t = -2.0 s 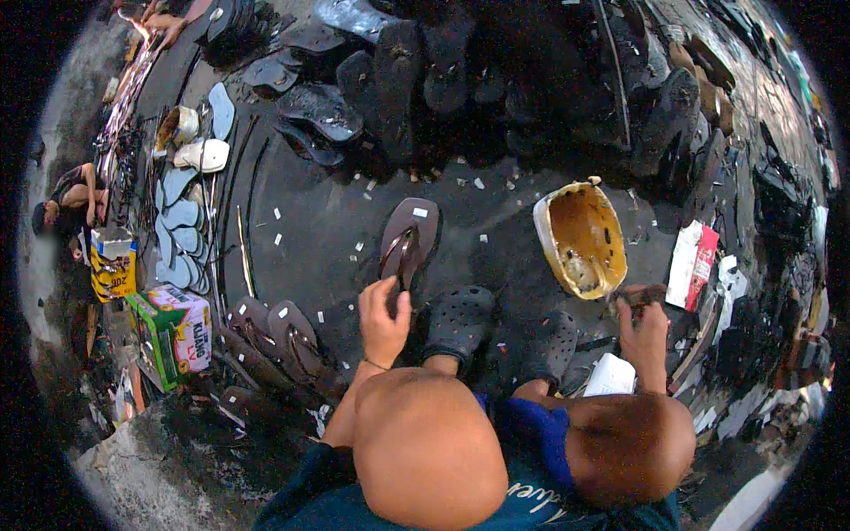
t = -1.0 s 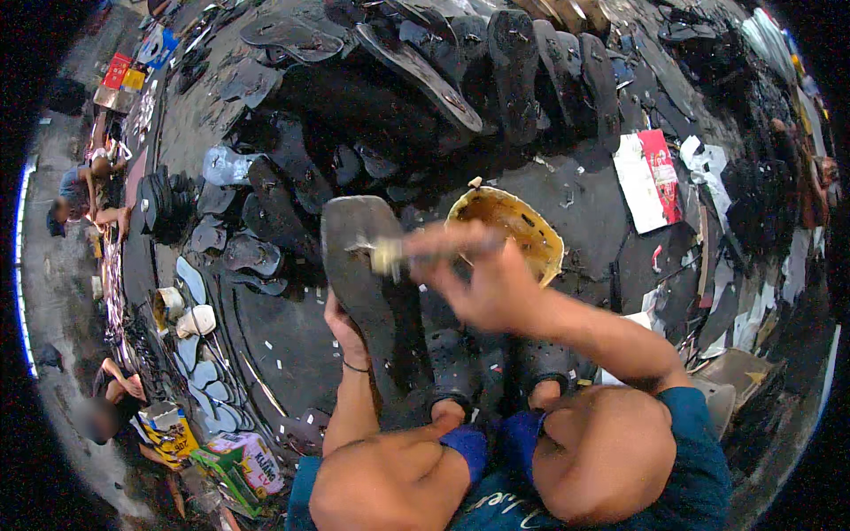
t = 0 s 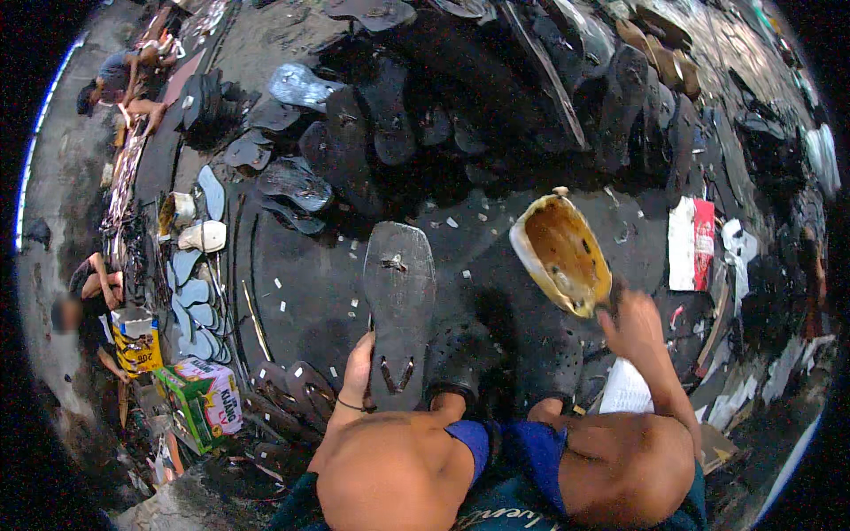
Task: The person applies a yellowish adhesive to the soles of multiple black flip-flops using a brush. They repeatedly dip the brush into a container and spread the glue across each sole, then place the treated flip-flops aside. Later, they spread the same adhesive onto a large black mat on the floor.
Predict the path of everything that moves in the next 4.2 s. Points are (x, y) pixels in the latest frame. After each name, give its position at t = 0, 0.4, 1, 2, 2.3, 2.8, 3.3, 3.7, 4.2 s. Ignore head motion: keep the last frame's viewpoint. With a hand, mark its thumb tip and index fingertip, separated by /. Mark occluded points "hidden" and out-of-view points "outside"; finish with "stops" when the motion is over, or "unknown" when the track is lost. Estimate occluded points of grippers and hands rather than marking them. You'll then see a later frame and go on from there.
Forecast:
wooden-handled glue brush: (614, 303) (506, 248) (496, 405) (578, 264) (638, 240) (617, 282) (616, 294) (609, 296) (535, 159)
brown flip-flop with black sole: (400, 312) (447, 207) (434, 196) (427, 182) stops
brown flip-flop with black sole: (313, 393) (313, 393) (313, 393) (313, 393) (313, 393) (380, 327) (376, 312) (393, 324) (460, 288)
left hand: (369, 334)/(403, 327) (418, 226)/(460, 221) (407, 215)/(452, 213) (413, 217)/(409, 210) (356, 355)/(342, 351) (408, 352)/(390, 332) (420, 316)/(381, 286) (397, 299)/(383, 274) (413, 256)/(446, 241)
right hand: (608, 307)/(613, 295) (482, 282)/(481, 261) (481, 365)/(464, 351) (554, 282)/(558, 271) (601, 248)/(608, 241) (603, 298)/(614, 289) (603, 309)/(617, 305) (587, 319)/(592, 308) (521, 189)/(519, 161)

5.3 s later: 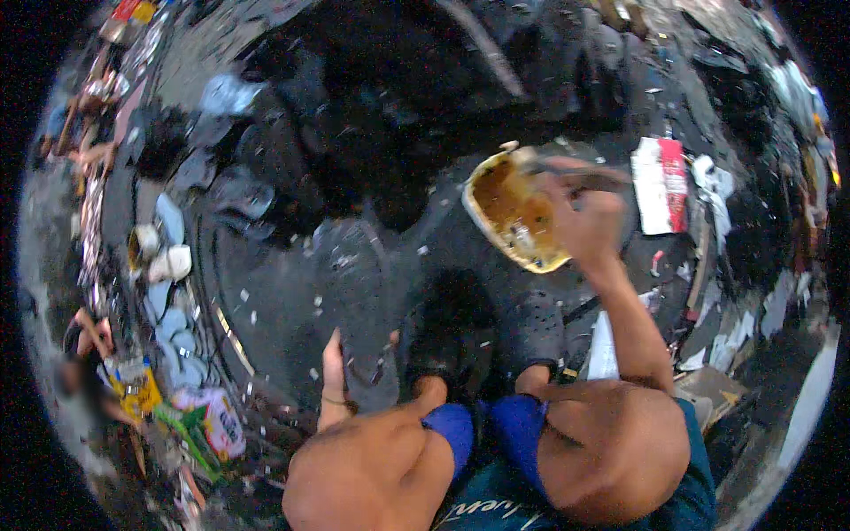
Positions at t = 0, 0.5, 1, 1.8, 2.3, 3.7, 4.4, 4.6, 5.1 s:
wooden-handled glue brush: (571, 169) (455, 233) (455, 300) (461, 265) (427, 317) (605, 177) (551, 240) (470, 234) (467, 164)
brown flip-flop with black sole: (356, 308) (380, 200) (345, 186) (368, 212) (395, 207) (309, 181) stops
brown flip-flop with black sole: (277, 402) (277, 402) (277, 402) (277, 402) (277, 402) (296, 383) (334, 318) (348, 301) (388, 272)
left hand: (343, 324)/(378, 316) (354, 207)/(392, 193) (311, 196)/(354, 180) (340, 223)/(356, 200) (376, 219)/(387, 192) (330, 390)/(299, 370) (364, 317)/(343, 290) (326, 266)/(350, 241) (337, 236)/(377, 206)
right hand: (546, 192)/(551, 175) (431, 276)/(425, 248) (437, 318)/(405, 298) (425, 293)/(411, 268) (422, 331)/(381, 299) (574, 186)/(582, 170) (529, 265)/(524, 250) (434, 265)/(427, 230) (451, 193)/(438, 173)

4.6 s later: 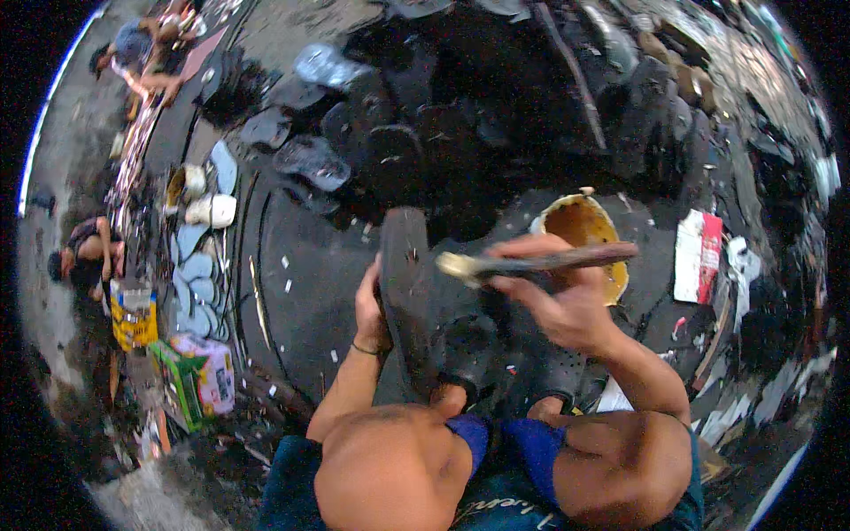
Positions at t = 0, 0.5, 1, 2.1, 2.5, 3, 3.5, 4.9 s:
wooden-handled glue brush: (538, 262) (546, 201) (492, 320) (526, 230) (483, 404) (537, 300) (558, 296) (607, 239)
brown flip-flop with black sole: (406, 299) (447, 280) (421, 243) (463, 223) (429, 194) (478, 222) (300, 210) (288, 222)
left hand: (379, 262)/(408, 244) (402, 236)/(441, 218) (380, 220)/(432, 203) (404, 223)/(453, 216) (383, 202)/(429, 198) (427, 211)/(454, 208) (286, 232)/(299, 218) (286, 394)/(260, 391)
right hand: (499, 283)/(502, 250) (527, 222)/(521, 202) (479, 334)/(473, 317) (498, 252)/(492, 219) (479, 385)/(462, 380) (500, 312)/(481, 268) (533, 307)/(533, 291) (603, 243)/(607, 230)

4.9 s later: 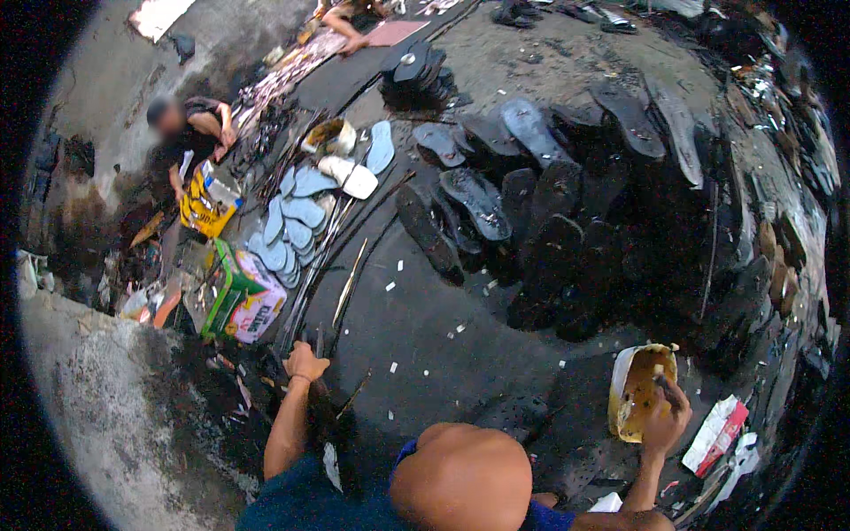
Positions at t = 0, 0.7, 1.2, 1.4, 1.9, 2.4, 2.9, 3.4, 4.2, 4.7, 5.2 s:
wooden-handled glue brush: (668, 392) (664, 429) (650, 361) (679, 354) (611, 382) (697, 405) (645, 363) (582, 447) (658, 417) (616, 413) (662, 415)
brown flip-flop with black sole: (313, 365) (543, 393) (622, 399) (620, 376) (594, 353) (527, 371) (614, 346) (602, 302) (623, 321) (477, 220) (449, 143)
left hand: (324, 364)/(302, 346) (521, 415)/(544, 378) (580, 337)/(596, 334) (553, 314)/(587, 322) (541, 297)/(570, 301) (473, 362)/(502, 379) (575, 320)/(604, 337) (571, 293)/(600, 303) (597, 306)/(629, 321) (470, 238)/(475, 221) (356, 329)/(347, 302)
right hand: (663, 394)/(671, 385) (675, 427)/(659, 424) (643, 364)/(656, 348) (653, 364)/(665, 347) (595, 384)/(605, 369) (680, 395)/(684, 395) (623, 369)/(632, 352) (573, 440)/(580, 418) (605, 419)/(610, 403) (596, 415)/(600, 408) (649, 411)/(654, 404)

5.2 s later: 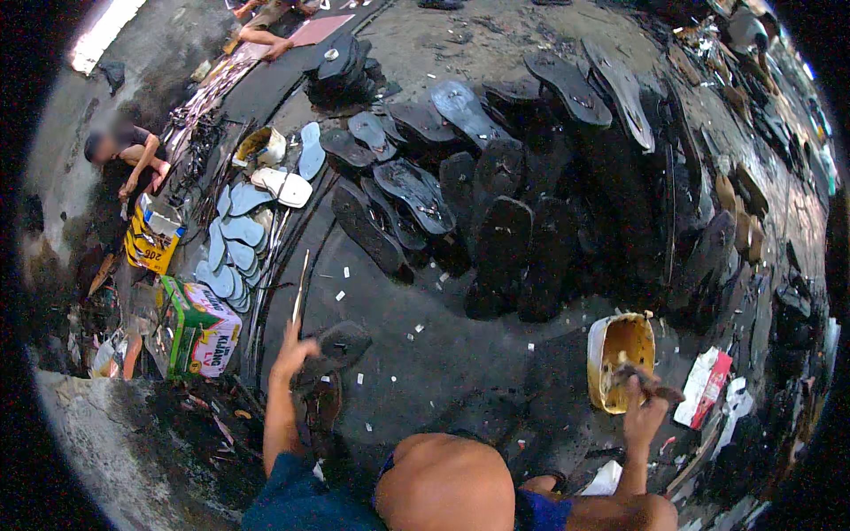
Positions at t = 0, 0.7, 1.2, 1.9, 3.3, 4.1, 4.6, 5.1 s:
wooden-handled glue brush: (647, 381) (636, 427) (604, 366) (658, 296) (588, 433) (550, 432) (590, 397) (649, 387)
brown flip-flop with black sole: (332, 353) (476, 376) (565, 357) (551, 344) (554, 292) (562, 292) (456, 140) (463, 150)
left hand: (316, 342)/(302, 316) (483, 408)/(476, 371) (538, 305)/(565, 302) (509, 298)/(546, 296) (498, 273)/(537, 282) (527, 267)/(551, 276) (429, 150)/(440, 148) (371, 293)/(350, 270)
right hand: (632, 380)/(636, 371) (626, 424)/(631, 424) (588, 367)/(594, 347) (628, 306)/(633, 294) (569, 421)/(589, 393) (540, 437)/(539, 410) (571, 403)/(576, 390) (631, 386)/(638, 374)

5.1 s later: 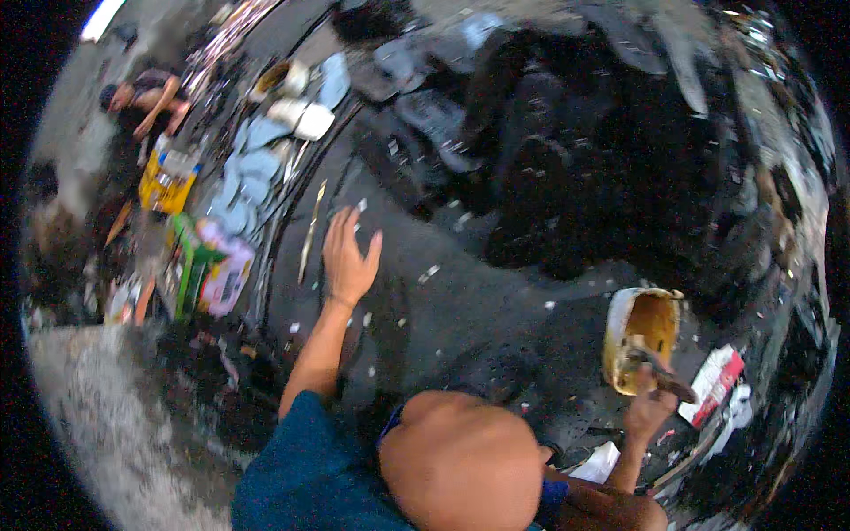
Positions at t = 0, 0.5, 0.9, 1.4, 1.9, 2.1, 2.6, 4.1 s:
wooden-handled glue brush: (660, 373) (666, 340) (675, 389) (656, 379) (690, 290) (596, 374) (552, 389) (561, 454)
brown flip-flop with black sole: hidden (337, 354) (485, 323) (528, 311) (547, 321) (548, 299) (513, 276) (587, 238)
left hand: (379, 235)/(356, 209) (345, 379)/(331, 359) (463, 347)/(453, 326) (532, 322)/(546, 296) (540, 276)/(579, 285) (549, 255)/(584, 263) (508, 230)/(539, 230) (547, 228)/(581, 240)
right hand: (643, 368)/(651, 356) (655, 341)/(663, 330) (657, 392)/(663, 386) (633, 383)/(643, 363) (667, 295)/(674, 286) (584, 378)/(601, 363) (550, 391)/(561, 380) (554, 433)/(565, 421)

